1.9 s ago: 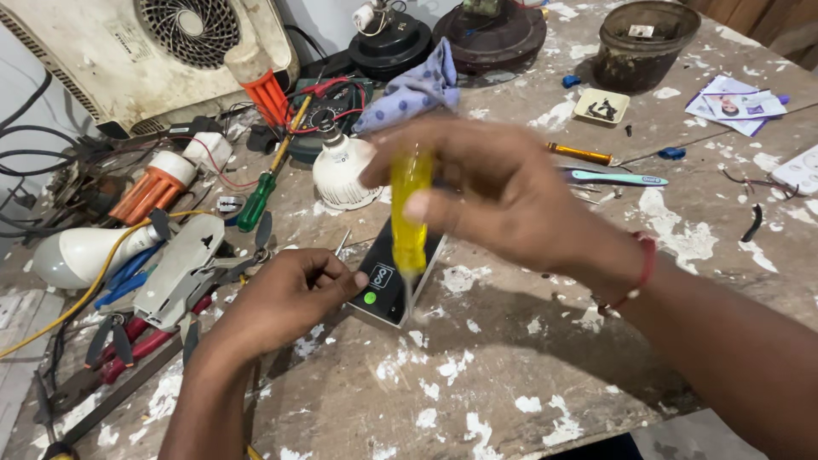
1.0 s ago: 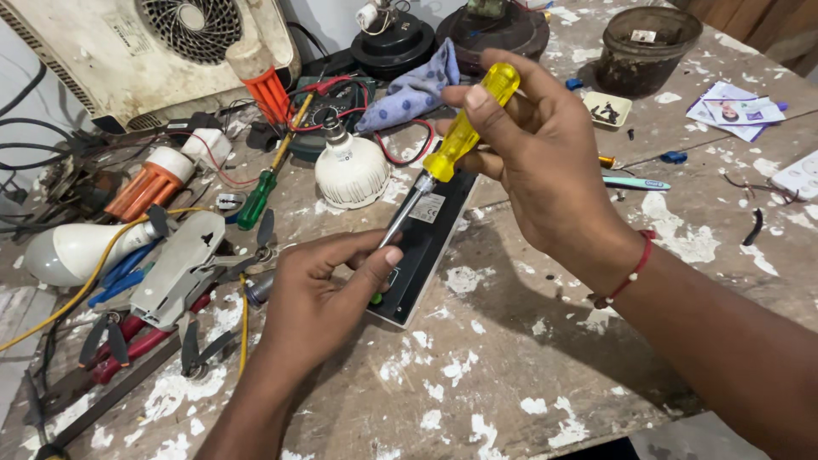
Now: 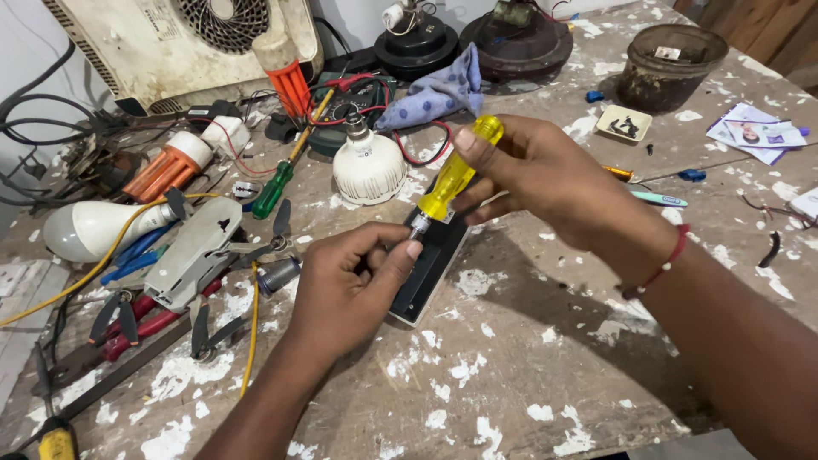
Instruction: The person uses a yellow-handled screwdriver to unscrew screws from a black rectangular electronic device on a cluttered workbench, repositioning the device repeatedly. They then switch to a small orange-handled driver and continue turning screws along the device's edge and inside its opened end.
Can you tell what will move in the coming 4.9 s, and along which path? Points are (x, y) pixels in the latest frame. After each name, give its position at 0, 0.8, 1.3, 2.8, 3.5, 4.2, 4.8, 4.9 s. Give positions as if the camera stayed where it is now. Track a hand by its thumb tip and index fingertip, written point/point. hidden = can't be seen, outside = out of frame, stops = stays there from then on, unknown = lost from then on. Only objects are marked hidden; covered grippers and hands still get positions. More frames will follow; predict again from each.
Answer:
yellow-handled screwdriver: (440, 198) (440, 176) (428, 172) (513, 182) (496, 217) (469, 199) (463, 205) (463, 205)
black rectangular electronic device: (433, 249) (433, 249) (433, 249) (453, 227) (452, 238) (446, 227) stops
left hand: (412, 250)/(411, 243) (424, 229)/(421, 229) (414, 221)/(416, 230) (403, 246)/(396, 247) (405, 251)/(392, 259) (376, 309)/(390, 266) stops
right hand: (461, 143)/(451, 153) outside outside (546, 106)/(533, 73) (496, 188)/(490, 96) (480, 178)/(480, 118) (467, 186)/(468, 124) (474, 182)/(475, 119)

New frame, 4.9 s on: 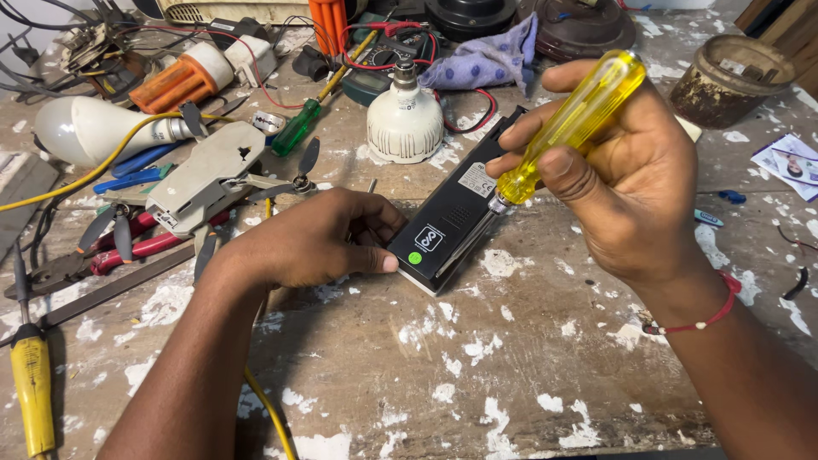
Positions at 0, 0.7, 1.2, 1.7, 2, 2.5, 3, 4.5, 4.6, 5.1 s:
yellow-handled screwdriver: (524, 178) (530, 189) (532, 180) (526, 188) (532, 190) (498, 218) (539, 179) (569, 168) (577, 169) (599, 190)
black rectangular electronic device: (463, 204) (467, 204) (467, 206) (467, 203) (469, 204) (454, 213) (480, 199) (494, 190) (497, 191) (499, 200)
left hand: (398, 269)/(407, 234) (397, 271)/(405, 239) (401, 272)/(414, 233) (403, 269)/(409, 234) (401, 270)/(413, 232) (401, 270)/(414, 233) (415, 273)/(411, 231) (455, 279)/(443, 235) (457, 278)/(447, 231) (450, 295)/(438, 247)
right hand: (550, 154)/(555, 88) (547, 186)/(544, 92) (564, 180)/(618, 36) (562, 170)/(640, 28) (559, 177)/(630, 51) (512, 213)/(524, 121) (568, 148)/(650, 40) (586, 143)/(672, 39) (586, 143)/(665, 30) (619, 152)/(649, 74)

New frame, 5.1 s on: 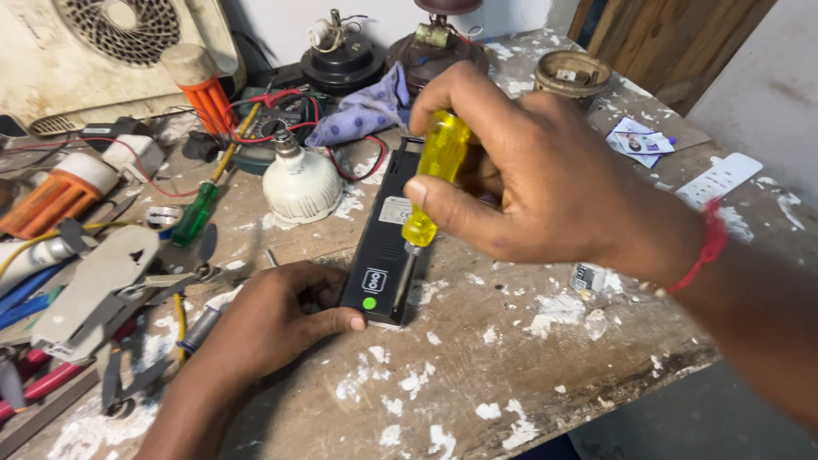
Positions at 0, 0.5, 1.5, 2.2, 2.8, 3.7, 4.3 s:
yellow-handled screwdriver: (423, 221) (389, 231) (395, 235) (417, 249) (435, 258) (497, 245) (455, 218)
black rectangular electronic device: (392, 233) (389, 232) (387, 235) (381, 239) (385, 234) (398, 226) (411, 216)
left hand: (365, 328)/(351, 287) (342, 340)/(334, 293) (340, 338)/(326, 296) (351, 335)/(339, 304) (347, 340)/(335, 304) (396, 352)/(337, 263) (351, 321)/(326, 237)
right hand: (425, 191)/(429, 132) (395, 209)/(385, 182) (392, 209)/(427, 178) (412, 240)/(442, 199) (407, 298)/(474, 241) (522, 251)/(498, 198) (446, 193)/(442, 163)

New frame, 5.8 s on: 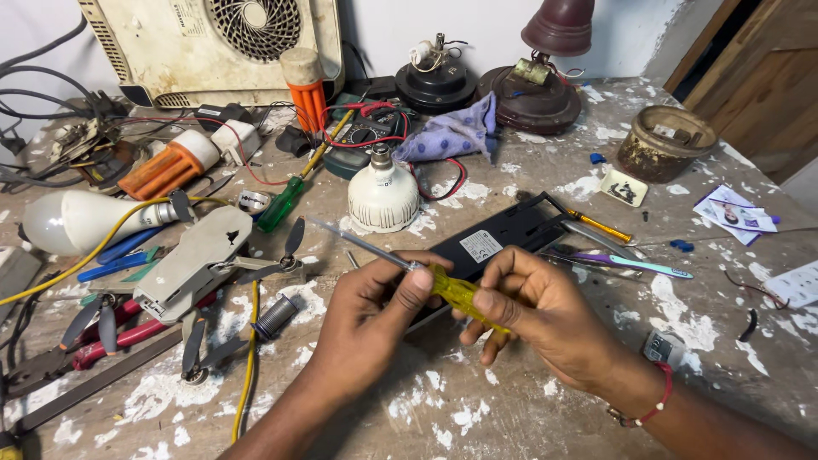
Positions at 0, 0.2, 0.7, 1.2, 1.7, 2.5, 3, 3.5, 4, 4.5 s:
yellow-handled screwdriver: (441, 284) (362, 279) (329, 282) (329, 281) (338, 289) (412, 240) (488, 199) (543, 218) (510, 250) (505, 254)
black rectangular electronic device: (486, 253) (486, 253) (486, 253) (486, 253) (486, 253) (486, 253) (486, 253) (486, 253) (467, 265) (462, 264)
purple dotted cloth: (454, 133) (454, 133) (432, 129) (430, 116) (472, 90) (463, 149) stops
left hand: (425, 276)/(444, 271) (343, 235)/(374, 265) (302, 212)/(329, 254) (304, 210)/(330, 254) (314, 219)/(341, 261) (316, 212)/(354, 235) (352, 224)/(367, 246) (383, 256)/(387, 251) (390, 341)/(388, 279) (393, 339)/(385, 282)
right hand: (484, 295)/(485, 292) (477, 302)/(471, 292) (444, 140)/(445, 115) (442, 115)/(452, 99) (487, 94)/(501, 85) (443, 273)/(440, 246) (543, 197)/(524, 182) (589, 177)/(563, 179) (534, 231)/(528, 206) (525, 248)/(528, 181)

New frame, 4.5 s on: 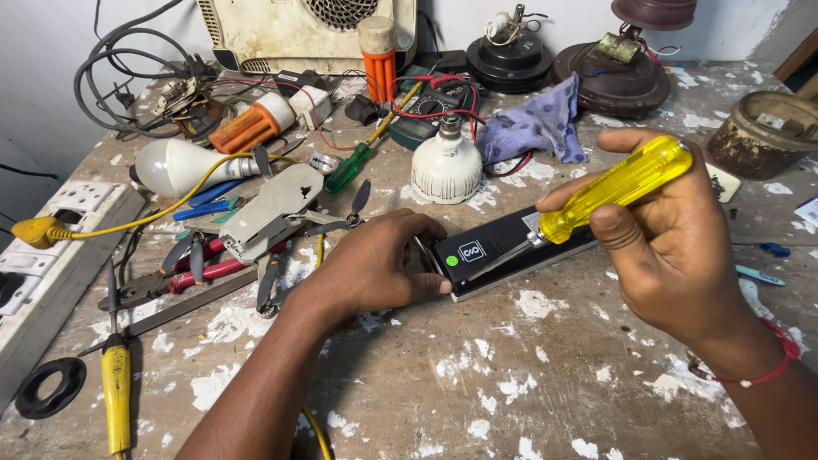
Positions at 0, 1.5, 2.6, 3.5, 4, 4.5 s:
yellow-handled screwdriver: (569, 217) (533, 227) (522, 188) (534, 192) (538, 183) (544, 188)
black rectangular electronic device: (514, 241) (510, 253) (525, 239) (535, 233) stops
right hand: (593, 210)/(603, 145) (548, 229)/(541, 162) (516, 194)/(525, 142) (525, 184)/(533, 133) (540, 165)/(536, 156) (547, 165)/(545, 162)

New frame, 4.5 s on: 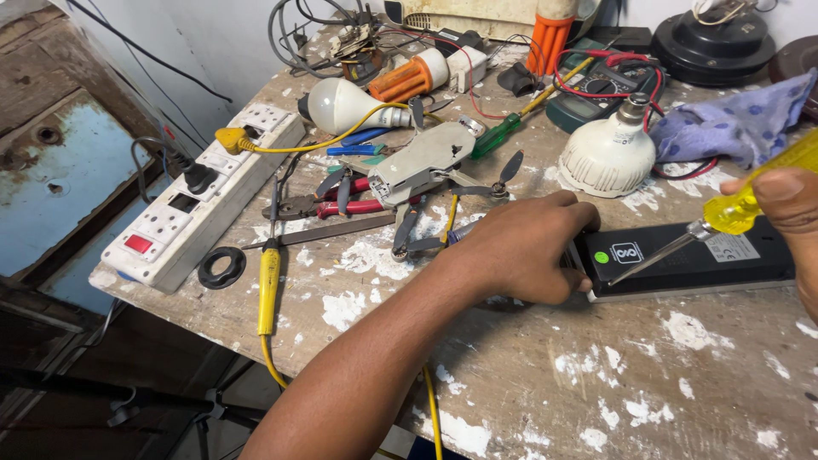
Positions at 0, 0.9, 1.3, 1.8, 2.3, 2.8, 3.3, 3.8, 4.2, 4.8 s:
yellow-handled screwdriver: (741, 207) (738, 200) (756, 209) (791, 232) (813, 209) (817, 214) (804, 229) (798, 223) (808, 225) outside
black rectangular electronic device: (697, 256) (698, 257) (707, 268) (687, 279) (715, 268) (705, 273) (691, 282) (700, 277) (706, 278) (712, 275)
left hand: (580, 289)/(586, 231) (581, 291)/(590, 233) (588, 293)/(603, 233) (598, 305)/(613, 243) (614, 324)/(613, 241) (618, 323)/(619, 240) stops
right hand: (761, 179)/(748, 175) (755, 190)/outside (784, 205)/outside (770, 224)/outside (817, 182)/outside outside (811, 227)/outside (781, 217)/outside (791, 211)/outside outside

